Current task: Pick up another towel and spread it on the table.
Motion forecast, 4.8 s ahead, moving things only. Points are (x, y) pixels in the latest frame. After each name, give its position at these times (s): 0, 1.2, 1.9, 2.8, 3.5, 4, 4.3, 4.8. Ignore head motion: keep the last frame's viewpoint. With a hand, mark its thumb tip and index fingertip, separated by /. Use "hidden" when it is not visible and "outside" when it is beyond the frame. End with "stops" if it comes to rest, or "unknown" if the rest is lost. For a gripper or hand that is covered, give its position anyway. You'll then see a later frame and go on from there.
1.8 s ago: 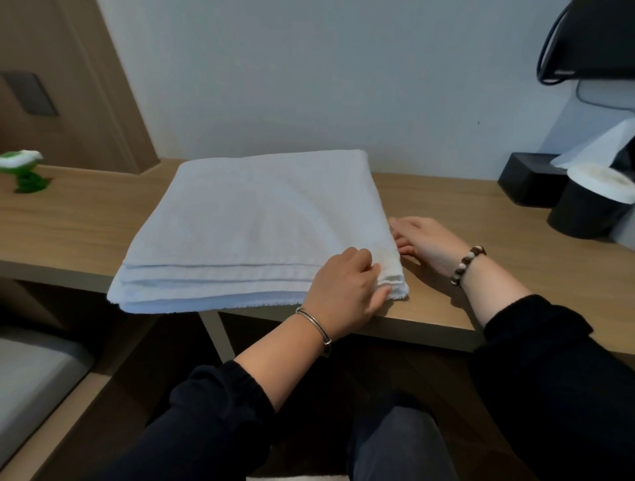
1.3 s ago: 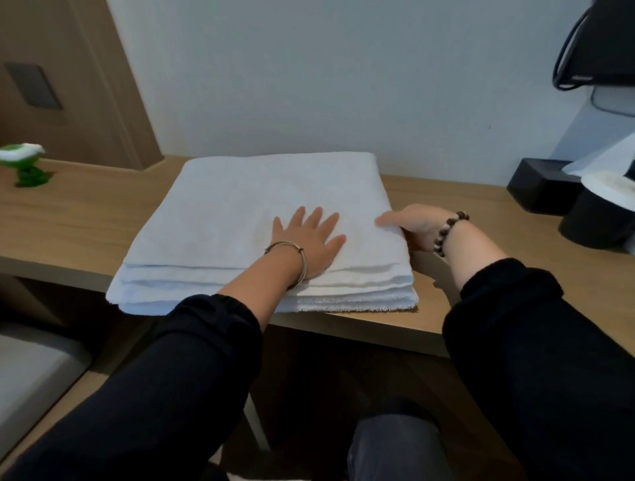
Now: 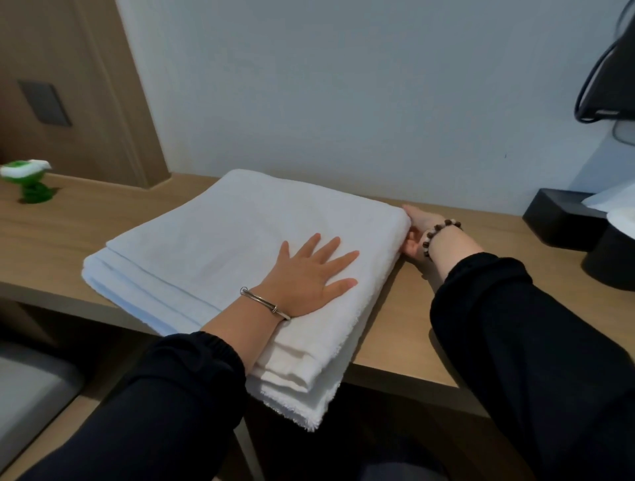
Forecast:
white folded towel: (260, 263) (260, 267) (263, 266) (304, 240) (306, 247) (287, 248) stops
left hand: (352, 280)/(357, 249) (366, 301)/(371, 266) (347, 328)/(350, 278) (327, 283)/(311, 244) (170, 311)/(163, 273) (169, 311)/(161, 282) (170, 308)/(162, 278) (159, 306)/(156, 284)
right hand: (396, 209)/(391, 219) (386, 208)/(391, 208) (361, 240)/(367, 231) (350, 238)/(353, 221) (181, 308)/(193, 257) (203, 251)/(213, 266) (191, 262)/(205, 265) (162, 260)/(192, 258)

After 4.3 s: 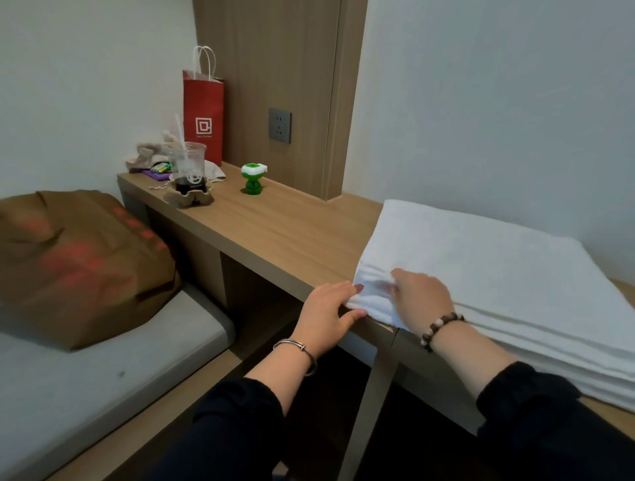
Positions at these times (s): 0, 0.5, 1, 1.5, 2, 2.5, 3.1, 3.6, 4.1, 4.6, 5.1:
white folded towel: (491, 291) (491, 289) (491, 290) (505, 296) (508, 296) (493, 294) (466, 313) (457, 318) (459, 317) (468, 320) (465, 318)
left hand: (364, 308)/(358, 280) (356, 303)/(355, 284) (348, 305)/(345, 294) (371, 299)/(365, 287) (399, 277)/(377, 285) (435, 288)/(418, 287) (450, 234)/(447, 219) (415, 233)/(397, 217) (405, 230)/(386, 217) (402, 231)/(384, 216) (398, 229)/(381, 216)
right hand: (389, 274)/(396, 280) (372, 266)/(390, 271) (368, 306)/(373, 299) (400, 307)/(395, 281) (453, 320)/(447, 313) (561, 326)/(571, 351) (483, 249)/(485, 235) (522, 253)/(539, 246) (565, 252)/(567, 264) (562, 249)/(559, 266) (572, 242)/(577, 261)

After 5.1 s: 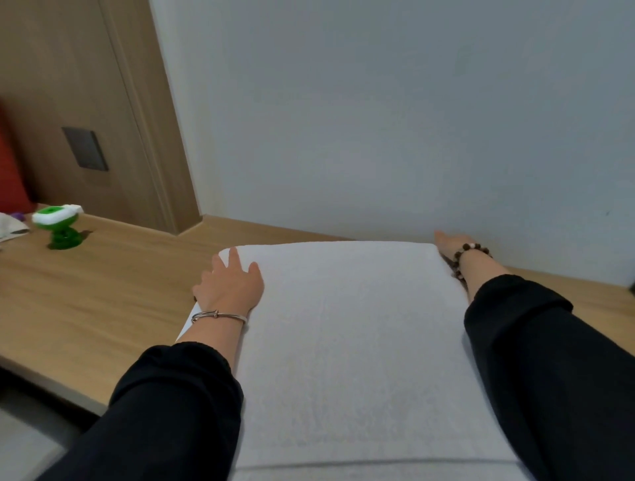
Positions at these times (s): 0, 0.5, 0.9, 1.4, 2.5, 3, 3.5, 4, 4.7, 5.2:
white folded towel: (347, 349) (350, 349) (343, 346) (336, 344) (344, 365) (346, 378) (345, 360) (340, 364) (342, 334) (338, 320)
left hand: (250, 262)/(231, 247) (250, 261)/(231, 246) (287, 264)/(287, 238) (275, 263)/(265, 238) (320, 369)/(318, 324) (338, 449)/(337, 369) (319, 418)/(332, 366) (294, 384)/(292, 370) (300, 263)/(308, 234) (268, 267)/(274, 250)
right hand: (436, 234)/(447, 251) (424, 240)/(428, 250) (375, 256)/(381, 241) (376, 250)/(384, 230) (357, 355)/(361, 316) (360, 435)/(344, 387) (381, 388)/(362, 368) (392, 328)/(419, 364) (373, 266)/(367, 243) (394, 268)/(401, 253)

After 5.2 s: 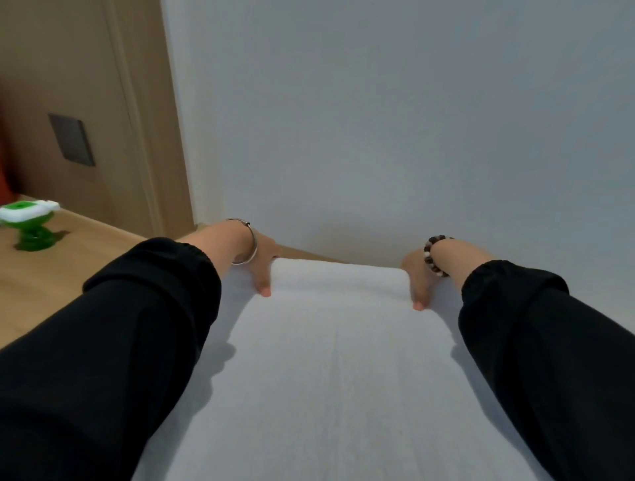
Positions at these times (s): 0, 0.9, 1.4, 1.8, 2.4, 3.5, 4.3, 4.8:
white folded towel: (342, 367) (359, 398) (356, 451) (346, 429) (228, 388) outside outside outside
left hand: (265, 296)/(274, 274) (167, 333)/(184, 304) (146, 465)/(172, 428) (131, 466)/(176, 406) (218, 366)/(232, 316) outside outside outside
right hand: (414, 310)/(421, 290) (563, 335)/(544, 319) outside/(538, 457) outside/(501, 460) (491, 444)/(444, 351) outside outside/(365, 464) outside

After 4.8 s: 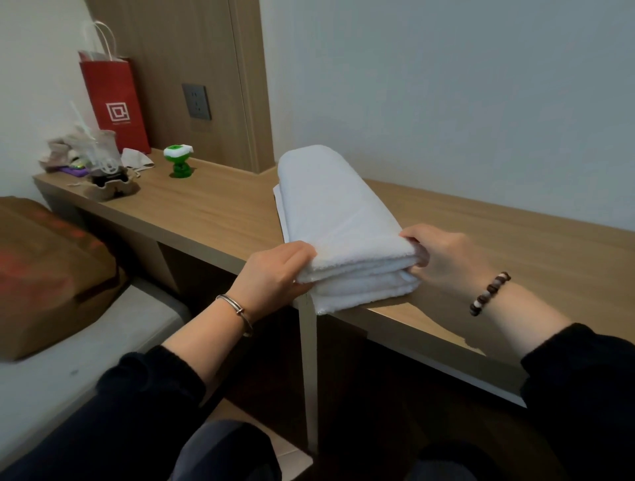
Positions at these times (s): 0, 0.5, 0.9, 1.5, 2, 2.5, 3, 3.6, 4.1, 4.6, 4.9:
left hand: (308, 279)/(314, 253) (302, 280)/(322, 247) (284, 272)/(291, 273) (302, 279)/(297, 266) (315, 292)/(316, 316) (323, 294)/(326, 304) (317, 295)/(324, 302) (320, 280)/(316, 286) (316, 289)/(317, 289) stops
right hand: (414, 264)/(402, 239) (395, 276)/(391, 232) (352, 270)/(344, 249) (325, 282)/(321, 253) (342, 270)/(330, 238) (373, 231)/(360, 211) (352, 276)/(332, 254) (346, 245)/(331, 247) (347, 272)/(320, 258) (349, 282)/(347, 269) (350, 288)/(344, 269)

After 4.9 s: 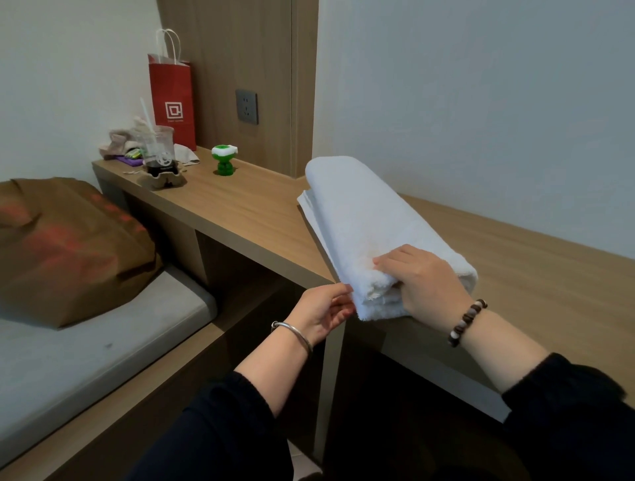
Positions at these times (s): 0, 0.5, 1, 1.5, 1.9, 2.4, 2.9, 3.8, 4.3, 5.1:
white folded towel: (373, 231) (366, 232) (366, 231) (366, 231) (367, 232) (368, 233) (367, 231) (380, 226) (397, 229) (409, 229)
left hand: (354, 290)/(355, 293) (363, 274)/(352, 285) (353, 266)/(348, 290) (349, 279)/(349, 279) (345, 280)/(338, 286) (347, 276)/(342, 279) (353, 276)/(350, 282) (319, 241)/(326, 233) (312, 239)/(314, 224) (386, 258)/(389, 223)
right hand: (386, 294)/(383, 275) (413, 296)/(410, 243) (385, 296)/(407, 246) (416, 298)/(414, 260) (416, 303)/(423, 257) (432, 294)/(429, 252) (442, 276)/(431, 251) (480, 245)/(462, 224) (429, 246)/(401, 210) (429, 237)/(441, 257)

